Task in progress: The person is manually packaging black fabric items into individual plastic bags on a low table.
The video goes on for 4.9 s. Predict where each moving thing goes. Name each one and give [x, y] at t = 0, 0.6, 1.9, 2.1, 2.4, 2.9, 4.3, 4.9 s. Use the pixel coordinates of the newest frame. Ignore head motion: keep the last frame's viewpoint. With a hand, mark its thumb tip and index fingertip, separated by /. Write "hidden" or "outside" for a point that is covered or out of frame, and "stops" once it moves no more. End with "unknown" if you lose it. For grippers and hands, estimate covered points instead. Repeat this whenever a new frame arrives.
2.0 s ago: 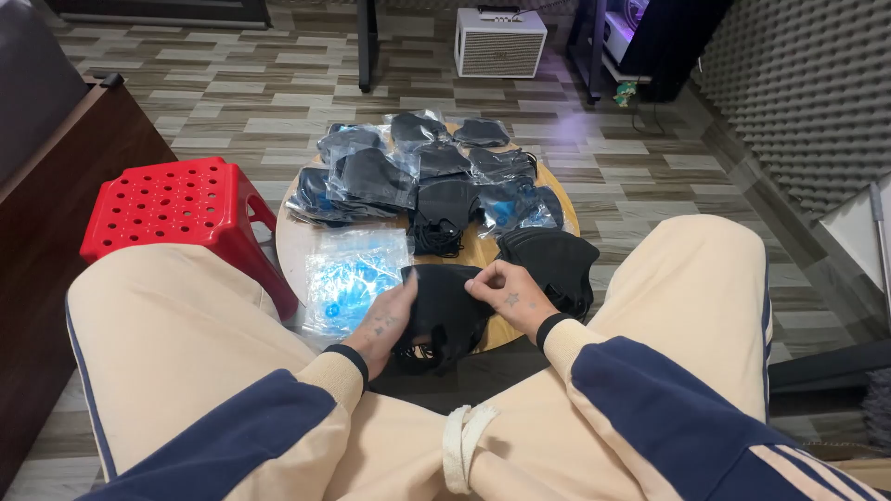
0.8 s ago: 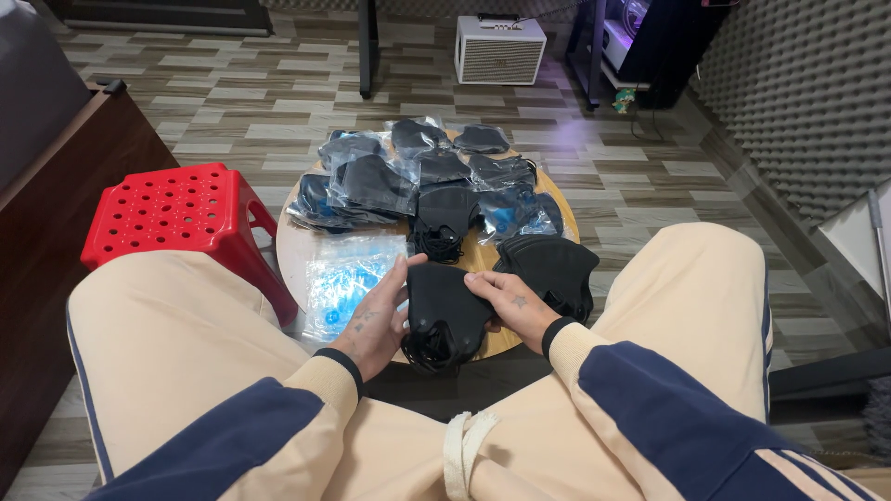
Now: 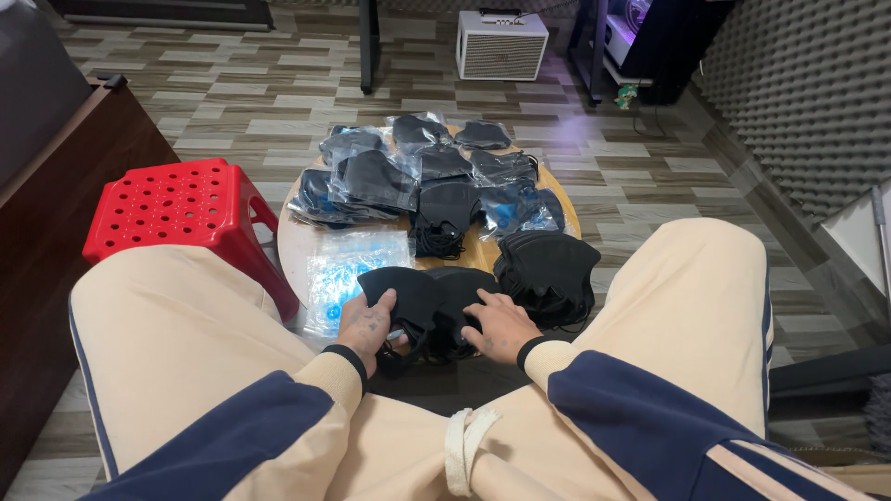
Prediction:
small stack of black fabric masks: [402, 306] [404, 306] [401, 306] [400, 305] [392, 295] [429, 308] [445, 307] [392, 297]
single black fabric mask: [464, 295] [464, 295] [461, 297] [463, 296] [478, 293] [443, 298] hidden hidden
left hand: [393, 287]/[380, 294] [394, 287]/[376, 294] [394, 285]/[377, 293] [391, 286]/[377, 292] [380, 278]/[370, 284] [436, 272]/[426, 277] [444, 276]/[448, 285] [379, 281]/[375, 291]
right hand: [466, 327]/[468, 312] [465, 322]/[468, 314] [478, 297]/[477, 294] [486, 286]/[488, 273] [508, 275]/[501, 268] [469, 286]/[475, 282] [467, 270]/[461, 281] [459, 330]/[461, 315]

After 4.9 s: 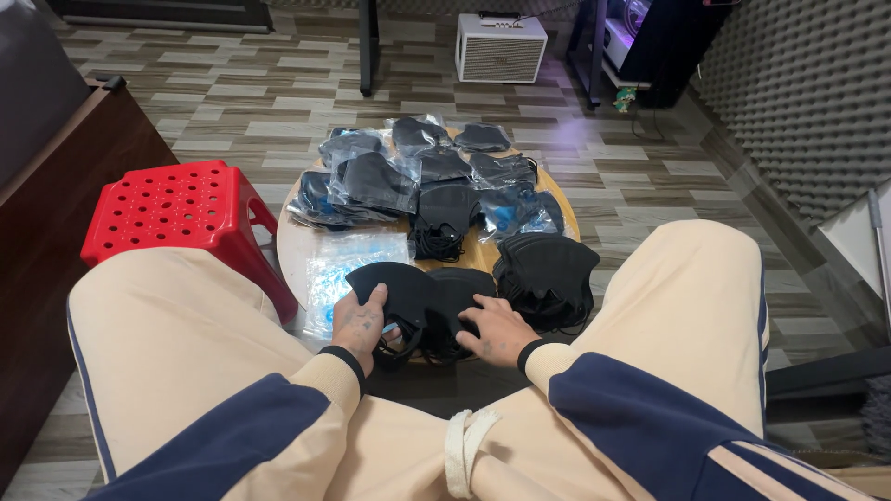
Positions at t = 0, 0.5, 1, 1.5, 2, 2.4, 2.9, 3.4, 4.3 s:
small stack of black fabric masks: [393, 299] [399, 303] [394, 300] [420, 307] [439, 308] [444, 305] [446, 304] [446, 310] [400, 303]
single black fabric mask: [461, 295] [461, 295] [458, 301] [439, 303] hidden hidden hidden hidden hidden
left hand: [379, 283]/[376, 293] [387, 283]/[382, 290] [389, 279]/[377, 287] [413, 281]/[401, 284] [418, 251]/[426, 288] [424, 261]/[437, 276] [405, 253]/[429, 252] [438, 281]/[432, 283] [392, 281]/[383, 292]
right hand: [460, 333]/[462, 317] [461, 329]/[461, 321] [485, 297]/[488, 279] [469, 295]/[467, 285] [469, 286]/[477, 281] [468, 277]/[462, 288] [468, 273]/[455, 285] [463, 275]/[461, 282] [458, 322]/[464, 316]

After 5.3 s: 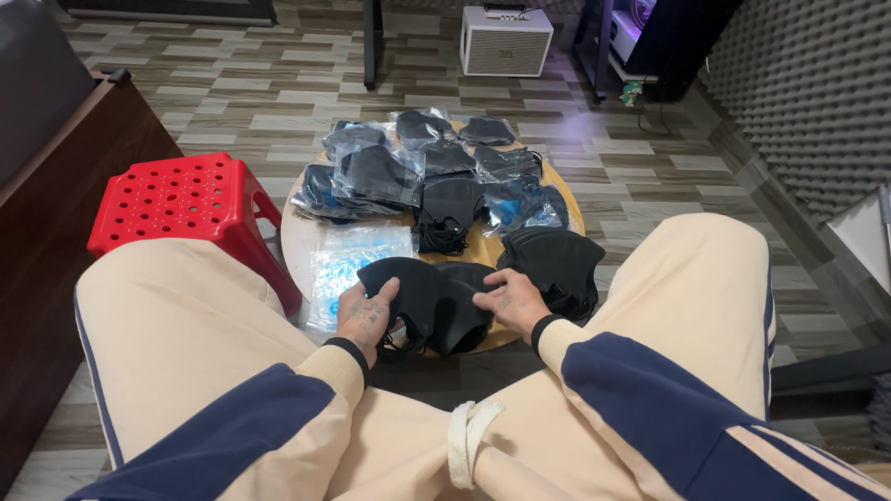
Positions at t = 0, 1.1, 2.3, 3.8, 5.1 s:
small stack of black fabric masks: [402, 295] [436, 303] [449, 309] [471, 287] [423, 316]
left hand: [394, 276]/[380, 284] [438, 271]/[429, 280] [423, 253]/[434, 254] [354, 296]/[339, 295] [347, 292]/[321, 285]
right hand: [477, 297]/[488, 283] [469, 285]/[473, 282] [462, 273]/[456, 288] [468, 274]/[482, 271] [416, 307]/[444, 293]

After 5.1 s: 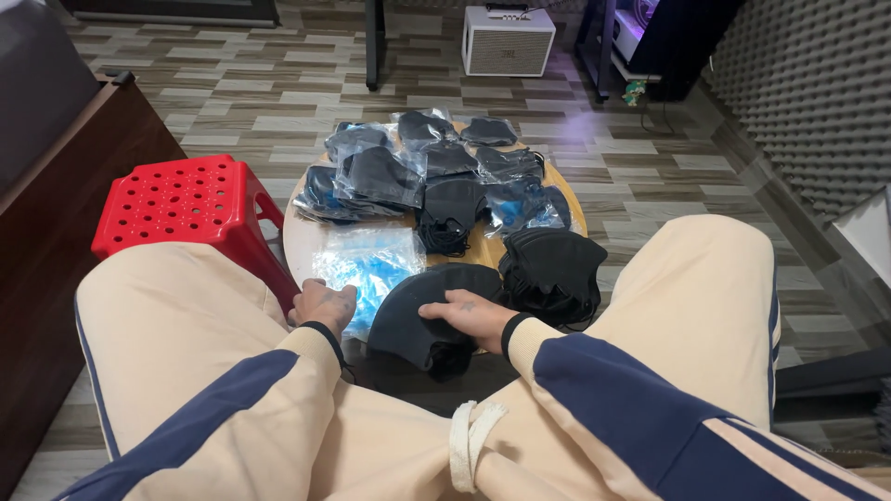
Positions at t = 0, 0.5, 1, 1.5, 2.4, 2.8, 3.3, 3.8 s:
small stack of black fabric masks: [425, 317] [420, 313] [466, 295] [500, 203] [485, 249] [477, 266] [468, 250] [458, 261]
clear plastic bag: [366, 278] [364, 275] [382, 276] [438, 290] [468, 251] [472, 255] [469, 246] [473, 253]
left hand: [348, 294]/[322, 286] [346, 271]/[332, 271] [392, 250]/[386, 254] [437, 268]/[428, 266] [467, 254]/[464, 242] [488, 249]/[485, 219] [465, 245]/[446, 232] [479, 253]/[467, 252]
right hand: [418, 308]/[446, 295] [416, 300]/[445, 289] [453, 288]/[486, 264] [504, 198]/[503, 178] [497, 246]/[488, 228] [489, 264]/[480, 253] [500, 248]/[497, 243] [496, 242]/[499, 239]

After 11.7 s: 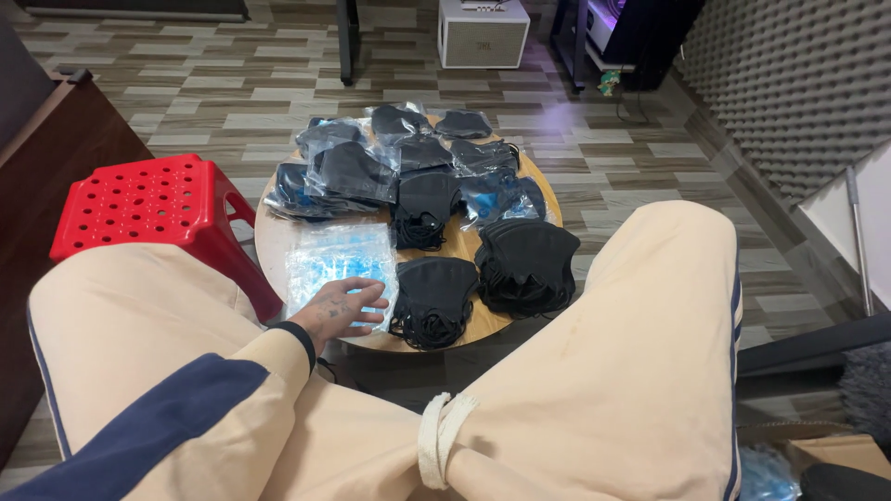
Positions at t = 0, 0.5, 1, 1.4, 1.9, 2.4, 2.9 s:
thick stack of black fabric masks: hidden hidden [759, 96] [465, 251] [441, 241] [451, 249] [452, 246]
left hand: [380, 285]/[379, 286] [380, 278]/[381, 281] [396, 199]/[407, 206] [455, 188]/[440, 187] [440, 200]/[434, 223] [444, 196]/[445, 228] [453, 196]/[426, 235]

